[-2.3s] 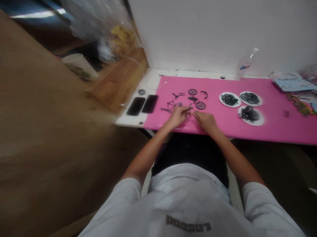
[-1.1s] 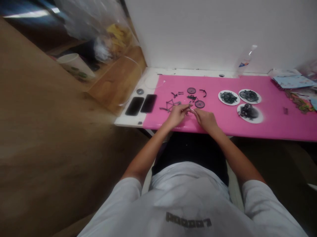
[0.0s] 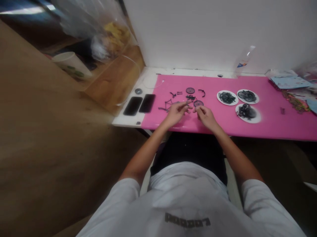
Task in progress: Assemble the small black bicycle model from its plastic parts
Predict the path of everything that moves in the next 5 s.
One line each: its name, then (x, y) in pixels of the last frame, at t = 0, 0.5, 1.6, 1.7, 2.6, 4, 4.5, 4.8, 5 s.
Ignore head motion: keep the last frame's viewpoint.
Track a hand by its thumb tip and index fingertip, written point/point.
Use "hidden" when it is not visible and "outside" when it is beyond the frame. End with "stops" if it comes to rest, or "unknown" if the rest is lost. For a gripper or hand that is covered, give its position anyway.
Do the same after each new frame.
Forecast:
black model bicycle frame: (168, 103) (168, 103) (168, 103) (168, 103) (168, 103) hidden (173, 96) (184, 99) (190, 102)
small black screwdriver: (196, 109) (202, 108) (197, 111) stops
tiny black bicycle crank piece: (188, 104) (186, 102) (188, 108) (188, 108) (193, 110) (193, 109) (195, 109) (198, 106) (198, 107)
left hand: (189, 106)/(191, 101) (187, 105)/(187, 100) (188, 111)/(190, 110) (189, 111)/(190, 110) (191, 112)/(192, 110) unknown
right hand: (195, 106)/(195, 113) (202, 109)/(200, 110) (205, 109)/(205, 108) (204, 110)/(205, 106) (193, 113)/(190, 109) (194, 113)/(193, 111) (195, 111)/(195, 108) (197, 107)/(198, 105) (197, 108)/(197, 105)

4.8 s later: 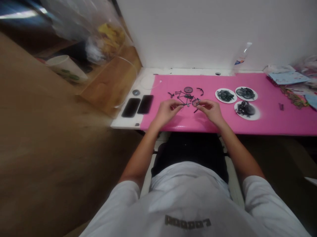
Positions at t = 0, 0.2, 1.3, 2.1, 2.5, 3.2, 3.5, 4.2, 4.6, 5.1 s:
black model bicycle frame: (182, 99) (188, 102) (189, 108) (190, 110) (191, 112) (192, 112) (192, 113) (190, 104) stops
left hand: (184, 106)/(183, 105) (187, 108)/(186, 108) (188, 111)/(186, 111) (189, 110)/(186, 113) (190, 112)/(187, 115) (191, 113)/(188, 115) (191, 113)/(187, 116) (190, 109)/(189, 111) (191, 108)/(189, 109) (192, 109)/(191, 109)
right hand: (195, 106)/(196, 104) (195, 107)/(196, 104) (197, 106)/(195, 107) (197, 108)/(195, 110) (196, 113)/(196, 113) (195, 116)/(197, 113) (195, 116)/(196, 114) (195, 109)/(195, 108) (193, 111)/(195, 107) (193, 110)/(195, 107)

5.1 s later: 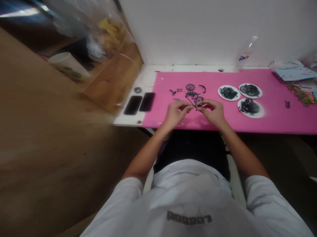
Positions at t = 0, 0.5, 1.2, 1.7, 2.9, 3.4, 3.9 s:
black model bicycle frame: (193, 101) (193, 100) (196, 102) (197, 103) (203, 100) stops
left hand: (195, 107)/(193, 107) (195, 105)/(194, 107) (194, 105)/(193, 106) (194, 104)/(191, 110) (182, 109)/(182, 103) stops
right hand: (195, 108)/(197, 105) (195, 107)/(197, 104) (200, 103)/(199, 99) (200, 106)/(199, 106) (206, 100)/(207, 102) stops

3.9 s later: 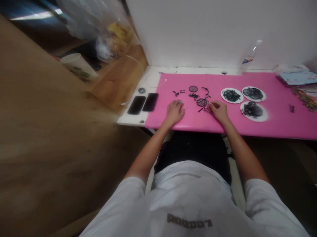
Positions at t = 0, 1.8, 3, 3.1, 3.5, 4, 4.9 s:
black model bicycle frame: (205, 103) (207, 102) (206, 102) (206, 103) (209, 102) (211, 100) (213, 100)
left hand: (183, 109)/(183, 104) (143, 105)/(134, 100) unknown
right hand: (208, 102)/(208, 104) (209, 102)/(209, 104) (209, 102)/(209, 104) (209, 102)/(209, 104) (212, 100)/(212, 103) (215, 99)/(214, 101) (217, 99)/(216, 101)

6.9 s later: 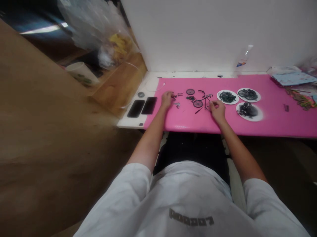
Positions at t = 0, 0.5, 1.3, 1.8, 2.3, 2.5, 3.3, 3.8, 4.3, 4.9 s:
black model bicycle frame: (207, 102) (207, 102) (205, 101) (197, 103) (195, 105) (194, 106) (194, 108) stops
black model handlebar piece: hidden (174, 97) (180, 96) (184, 103) stops
right hand: (210, 101)/(210, 104) (210, 101)/(210, 104) (208, 99)/(208, 101) (200, 101)/(201, 103) (197, 104)/(198, 105) (196, 104)/(196, 105) stops

